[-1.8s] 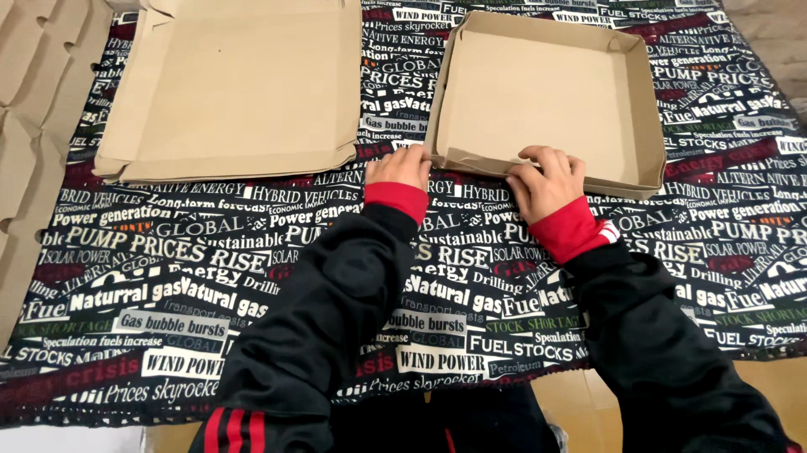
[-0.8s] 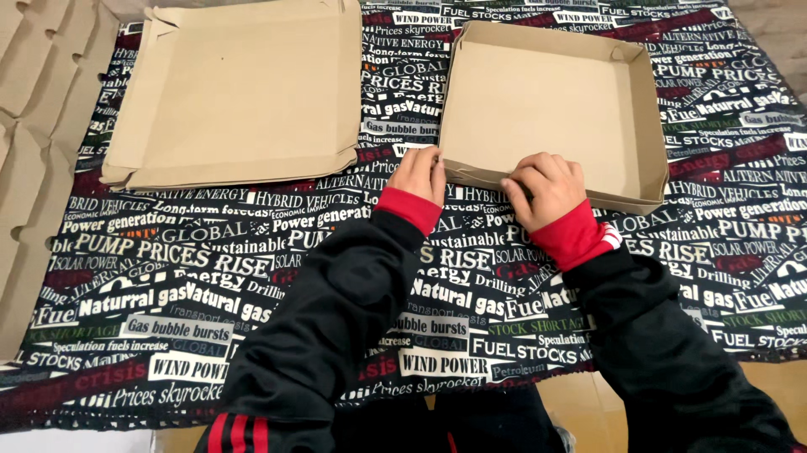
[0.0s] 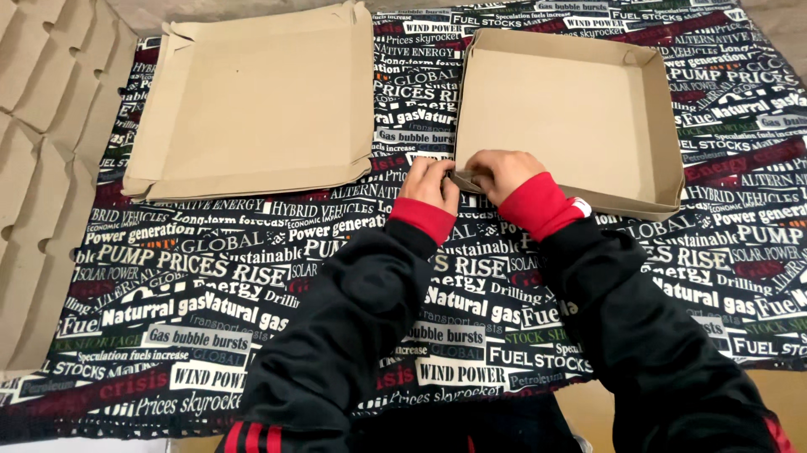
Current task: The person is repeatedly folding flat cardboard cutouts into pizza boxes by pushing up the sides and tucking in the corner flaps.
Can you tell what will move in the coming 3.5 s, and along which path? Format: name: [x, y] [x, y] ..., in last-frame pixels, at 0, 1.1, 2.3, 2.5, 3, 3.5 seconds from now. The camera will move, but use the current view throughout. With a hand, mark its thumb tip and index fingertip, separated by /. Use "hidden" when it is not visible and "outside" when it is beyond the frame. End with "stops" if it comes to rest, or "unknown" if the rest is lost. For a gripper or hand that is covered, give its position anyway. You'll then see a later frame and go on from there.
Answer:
brown cardboard pizza box: [566, 121] [571, 113] [585, 101] [594, 99] [608, 130] [591, 126]
left hand: [445, 181]/[453, 166] [471, 183]/[461, 175] [496, 197]/[479, 170] [505, 215]/[490, 171] [487, 200]/[484, 186] [475, 179]/[476, 161]
right hand: [480, 177]/[471, 166] [507, 135]/[492, 140] outside outside [779, 179]/[787, 186] [718, 197]/[717, 200]

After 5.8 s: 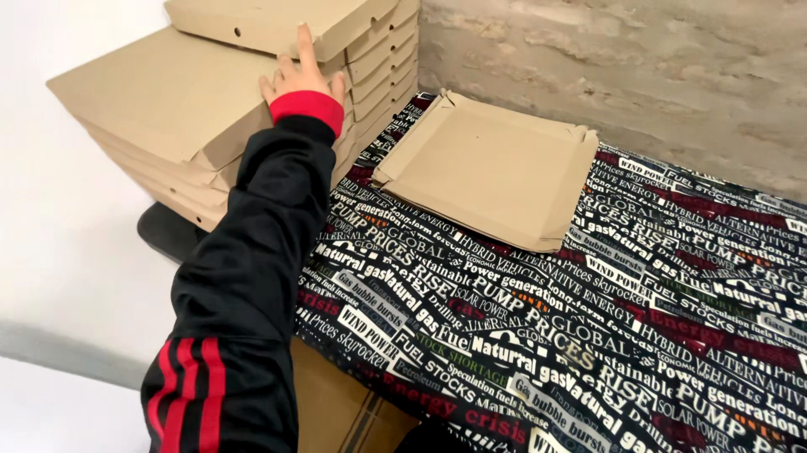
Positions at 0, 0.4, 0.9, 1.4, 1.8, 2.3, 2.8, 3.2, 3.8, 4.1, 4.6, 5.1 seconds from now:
brown cardboard pizza box: [284, 18] outside [317, 2] [312, 35] [312, 35] hidden hidden hidden hidden hidden hidden hidden
brown cardboard pizza box: [489, 166] [489, 166] [489, 166] [487, 173] [491, 167] [646, 255] [765, 316] [762, 316] [775, 321] [782, 324] [785, 327] outside
left hand: [341, 74]/[305, 29] [344, 46]/[333, 22] [391, 65]/[362, 11] [460, 245]/[467, 224] [465, 215]/[461, 214] [633, 330]/[649, 336] [633, 308]/[655, 305] [586, 312]/[588, 308] [618, 323]/[620, 318] [613, 321]/[617, 314] [615, 290]/[610, 273] [583, 261]/[579, 255]

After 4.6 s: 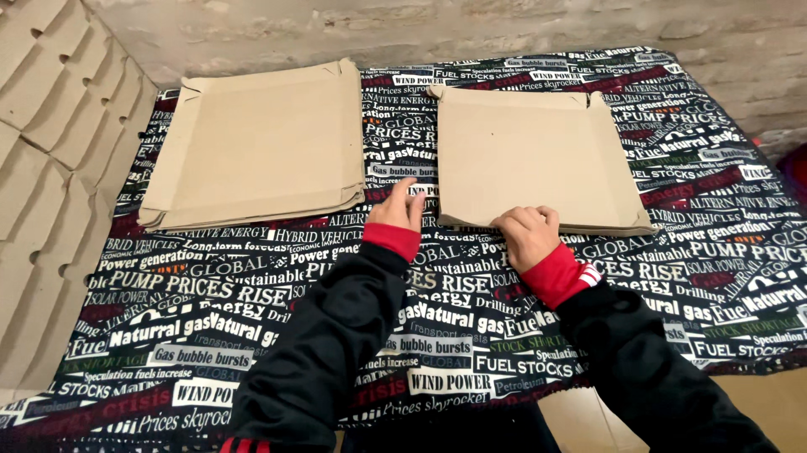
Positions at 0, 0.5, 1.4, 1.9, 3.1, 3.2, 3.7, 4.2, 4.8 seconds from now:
brown cardboard pizza box: [535, 159] [575, 157] [525, 148] [527, 149] [530, 147] [530, 148] [529, 149] [533, 149] [518, 158]
left hand: [423, 194]/[415, 181] [385, 183]/[384, 178] [429, 215]/[430, 204] [432, 203]/[429, 199] [434, 199]/[445, 186] [421, 205]/[431, 185] [440, 199]/[439, 196] [451, 204]/[450, 202] [376, 169]/[379, 165]
right hand: [503, 226]/[495, 224] [685, 209]/[686, 198] [501, 209]/[490, 198] [493, 203]/[485, 198] [490, 211]/[494, 210] [491, 208]/[498, 209] [486, 206]/[493, 207] [480, 209]/[487, 211] [573, 216]/[581, 220]

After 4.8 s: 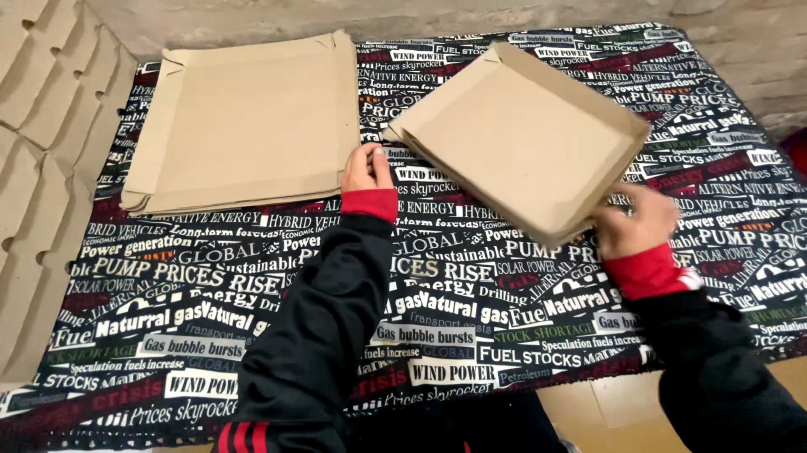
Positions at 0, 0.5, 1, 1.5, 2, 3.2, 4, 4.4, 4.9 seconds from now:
brown cardboard pizza box: [523, 141] [557, 124] [541, 134] [539, 136] [533, 136] [539, 137] [541, 137] [542, 140] [549, 143]
left hand: [376, 152]/[379, 148] [408, 168]/[407, 159] [435, 180]/[437, 176] [444, 181]/[447, 176] [375, 152]/[378, 143] [431, 176]/[431, 168] [439, 185]/[448, 174] [424, 180]/[427, 171] [441, 183]/[442, 177]
right hand: [581, 202]/[590, 207] [514, 195]/[514, 179] [492, 193]/[497, 194] [483, 198]/[488, 200] [673, 202]/[670, 190] [495, 206]/[499, 201] [493, 206]/[495, 199] [499, 196]/[505, 200] [498, 196]/[504, 202]

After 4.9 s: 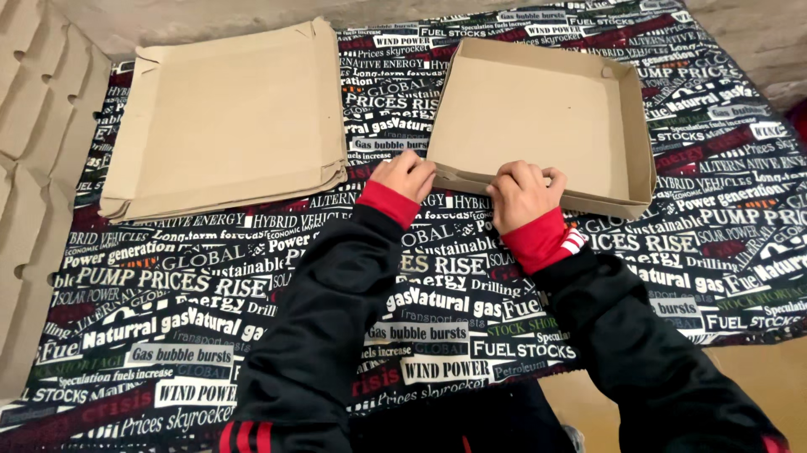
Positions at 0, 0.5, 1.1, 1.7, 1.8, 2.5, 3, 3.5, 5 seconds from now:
brown cardboard pizza box: [542, 126] [535, 130] [539, 130] [542, 115] [522, 114] [563, 135] [553, 132] [541, 127] outside
left hand: [432, 173]/[432, 167] [423, 171]/[429, 165] [416, 174]/[428, 162] [432, 175]/[431, 163] [444, 176]/[432, 160] [457, 206]/[428, 145] [442, 163]/[428, 131] [463, 183]/[444, 153] outside
right hand: [491, 184]/[497, 190] [490, 184]/[498, 170] [447, 169]/[428, 151] [473, 82]/[459, 59] [515, 5]/outside [723, 179]/[737, 190] [658, 204]/[675, 209] [618, 213]/[636, 194] unknown

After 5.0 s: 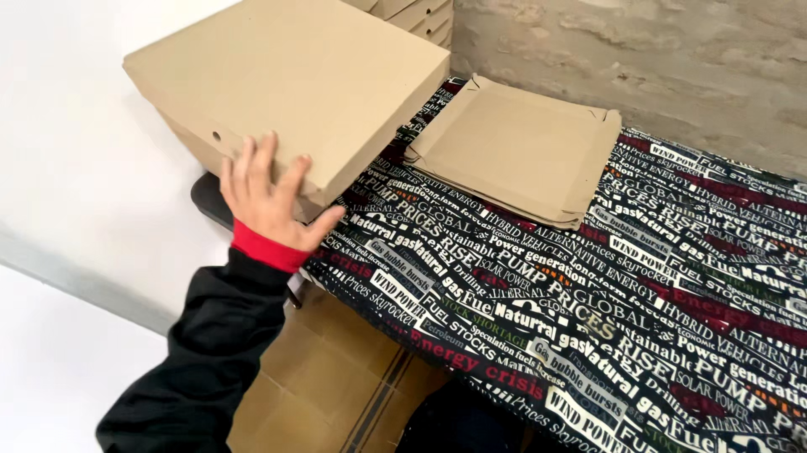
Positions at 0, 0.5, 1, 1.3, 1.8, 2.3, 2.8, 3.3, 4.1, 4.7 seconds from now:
brown cardboard pizza box: [290, 88] [279, 57] [251, 46] [294, 45] [294, 45] hidden hidden hidden hidden hidden
brown cardboard pizza box: [517, 148] [517, 148] [517, 148] [517, 148] [511, 147] [574, 186] [771, 289] [796, 298] [744, 293] outside
left hand: [346, 208]/[306, 158] [318, 112]/[273, 99] [312, 104]/[282, 81] [473, 202]/[465, 190] [512, 211]/[509, 202] [602, 248]/[616, 252] [737, 364]/[749, 364] [635, 280]/[651, 266] [620, 254]/[640, 240] [695, 224]/[698, 210]

